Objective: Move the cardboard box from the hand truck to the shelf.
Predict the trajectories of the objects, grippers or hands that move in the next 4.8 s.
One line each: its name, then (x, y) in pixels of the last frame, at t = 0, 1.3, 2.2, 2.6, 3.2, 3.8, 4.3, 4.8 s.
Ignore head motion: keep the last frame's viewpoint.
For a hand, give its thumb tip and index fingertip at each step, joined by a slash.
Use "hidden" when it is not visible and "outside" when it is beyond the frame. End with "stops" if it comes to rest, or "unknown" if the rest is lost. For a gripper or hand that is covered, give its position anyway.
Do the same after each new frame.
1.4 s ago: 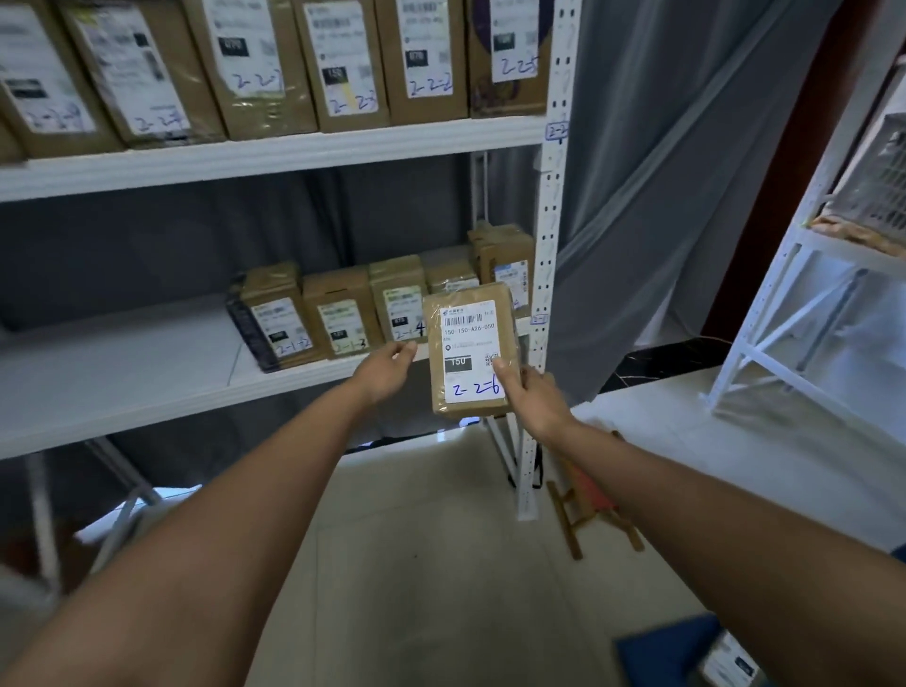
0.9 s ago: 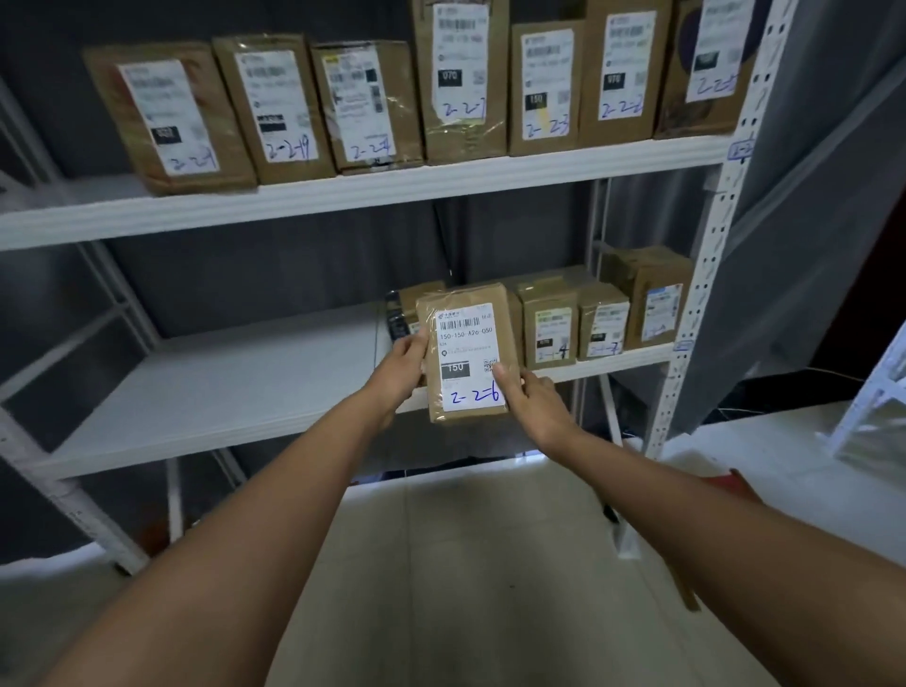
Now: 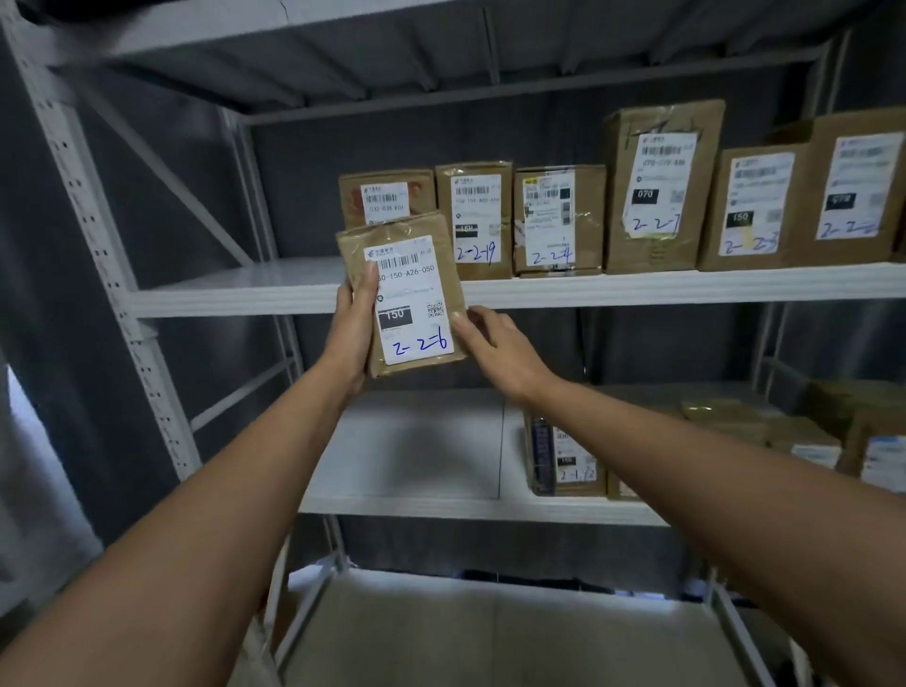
cardboard box labeled 2-2-6: (403, 293) (324, 238) (328, 238) (319, 232) (319, 232) hidden hidden hidden
left hand: (385, 265)/(387, 274) (290, 218)/(283, 212) (278, 209)/(250, 195) (333, 224)/(316, 182) (505, 445)/(524, 411) (737, 655)/(754, 617) outside outside
right hand: (456, 317)/(468, 306) (346, 220)/(357, 165) (338, 245)/(350, 195) (366, 285)/(385, 241) (524, 477)/(558, 435) outside outside unknown

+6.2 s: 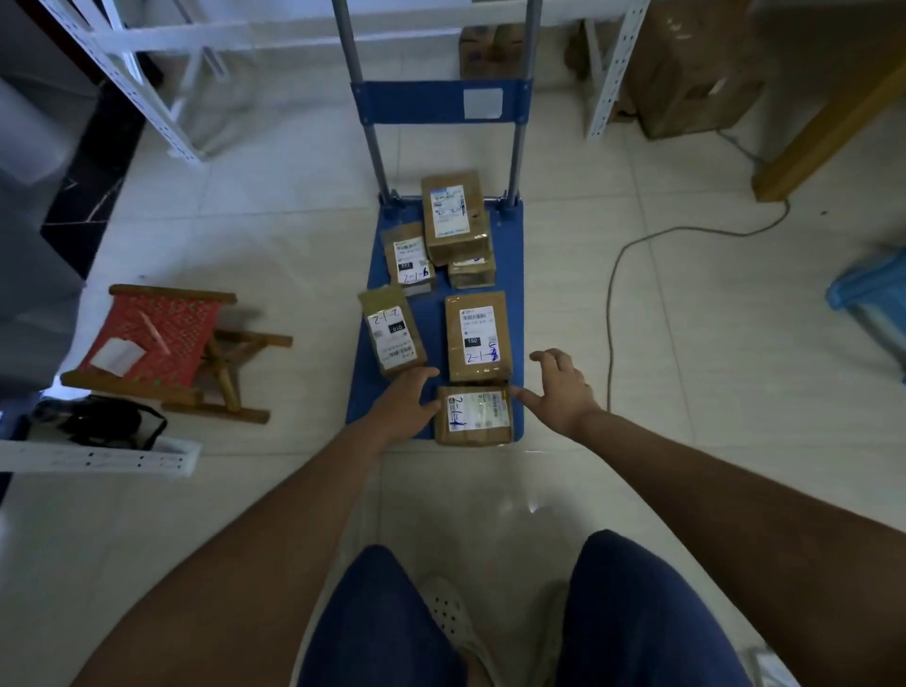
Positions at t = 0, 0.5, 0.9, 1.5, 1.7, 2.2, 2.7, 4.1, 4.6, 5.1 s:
cardboard box labeled 2-1-5: (477, 336) (479, 342) (479, 336) (478, 334) (473, 333) (472, 332) (490, 314) outside outside hidden
left hand: (441, 401)/(436, 369) (463, 377)/(456, 351) (468, 366)/(451, 340) (459, 366)/(448, 340) (454, 367)/(443, 340) (454, 366)/(441, 338) (463, 349)/(447, 323) outside unknown
right hand: (511, 388)/(534, 354) (492, 372)/(510, 347) (491, 365)/(511, 342) (486, 355)/(508, 344) (486, 350)/(506, 345) (483, 345)/(498, 344) (504, 330)/(524, 328) outside/(224, 4) unknown

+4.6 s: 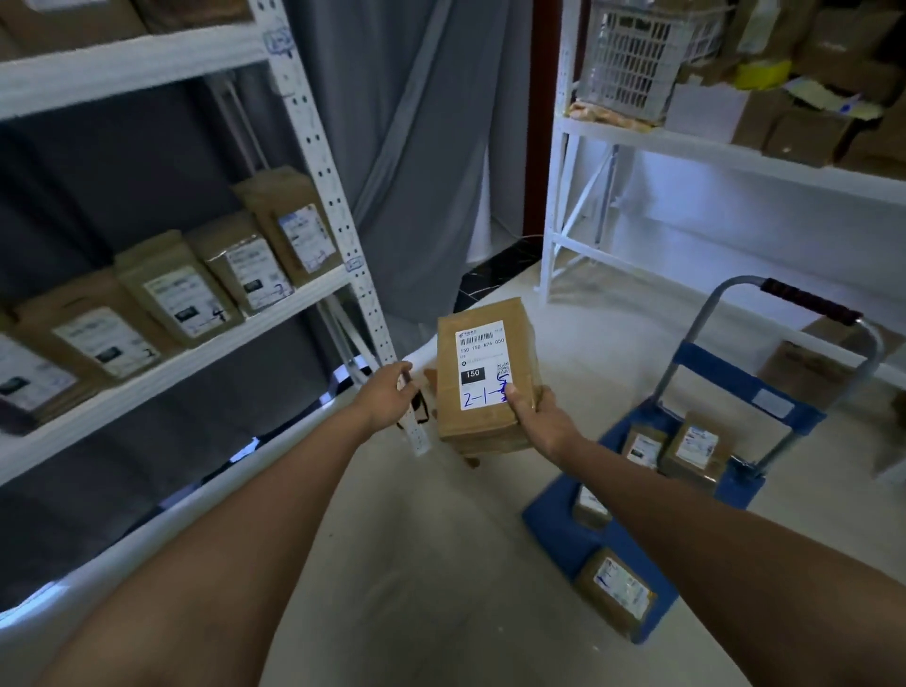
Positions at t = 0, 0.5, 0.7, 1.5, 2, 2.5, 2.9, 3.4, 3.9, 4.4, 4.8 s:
cardboard box labeled 2-1-5: (486, 377) (315, 394) (242, 414) outside outside outside outside outside outside outside outside
left hand: (418, 379)/(415, 370) (184, 411)/(182, 404) (79, 428)/(86, 427) outside outside outside outside outside outside outside outside
right hand: (503, 375)/(531, 382) (277, 404)/(325, 397) (174, 435)/(236, 417) outside outside outside outside outside outside outside outside

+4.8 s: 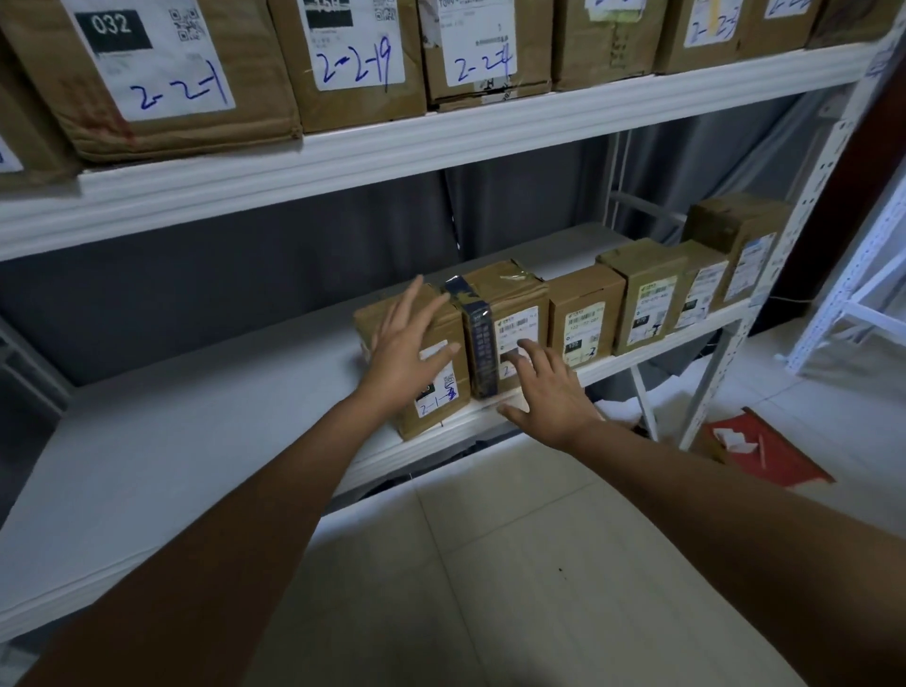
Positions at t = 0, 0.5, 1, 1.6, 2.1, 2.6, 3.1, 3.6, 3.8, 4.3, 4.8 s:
left hand: (457, 342)/(447, 292) (614, 451)/(620, 402) outside outside outside outside outside outside outside outside outside
right hand: (499, 404)/(509, 349) (652, 477)/(668, 429) outside outside outside outside outside outside outside outside outside

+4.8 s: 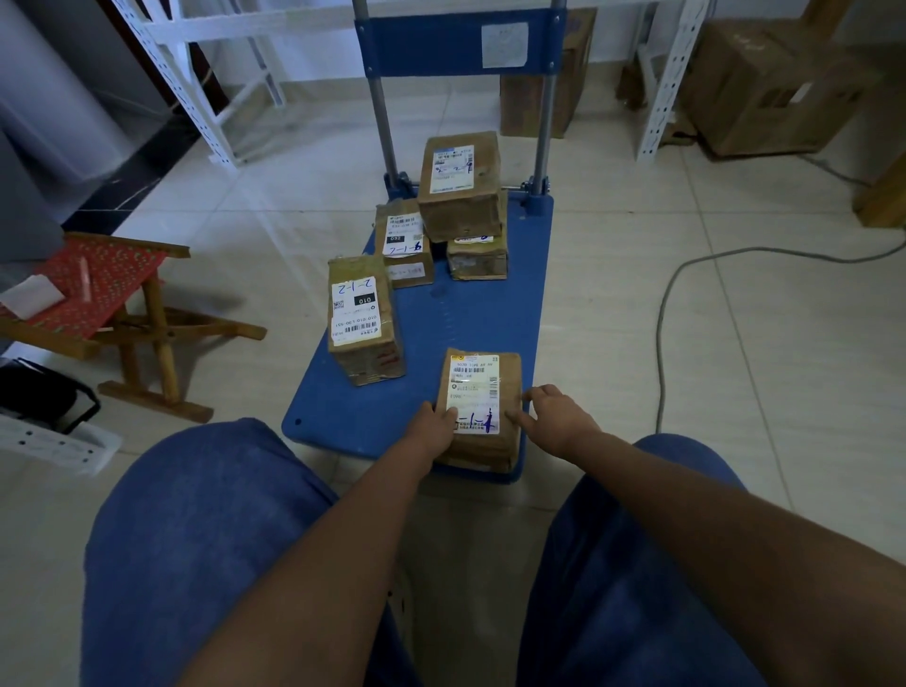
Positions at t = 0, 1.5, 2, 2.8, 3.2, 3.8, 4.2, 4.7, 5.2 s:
cardboard box with yellow-cornered label 2-1-1: (478, 407) (494, 337) (422, 209) hidden hidden hidden hidden hidden hidden
left hand: (453, 406)/(442, 409) (455, 321)/(443, 327) (332, 155)/(343, 195) unknown
right hand: (508, 408)/(524, 396) (501, 329)/(534, 338) (427, 180)/(483, 211) unknown

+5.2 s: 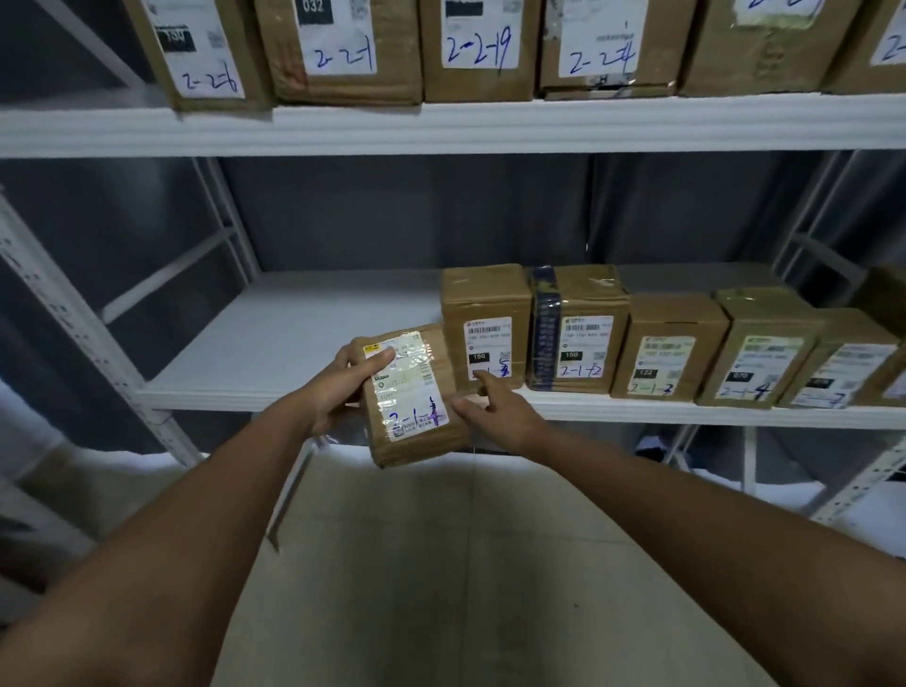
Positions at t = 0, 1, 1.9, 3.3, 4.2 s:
cardboard box with yellow-cornered label 2-1-1: (409, 395) (389, 334) (392, 339) hidden hidden
left hand: (395, 354)/(380, 354) (385, 345)/(377, 302) (390, 326)/(385, 286) outside outside
right hand: (452, 393)/(471, 370) (445, 337)/(465, 285) (435, 361)/(459, 310) outside outside

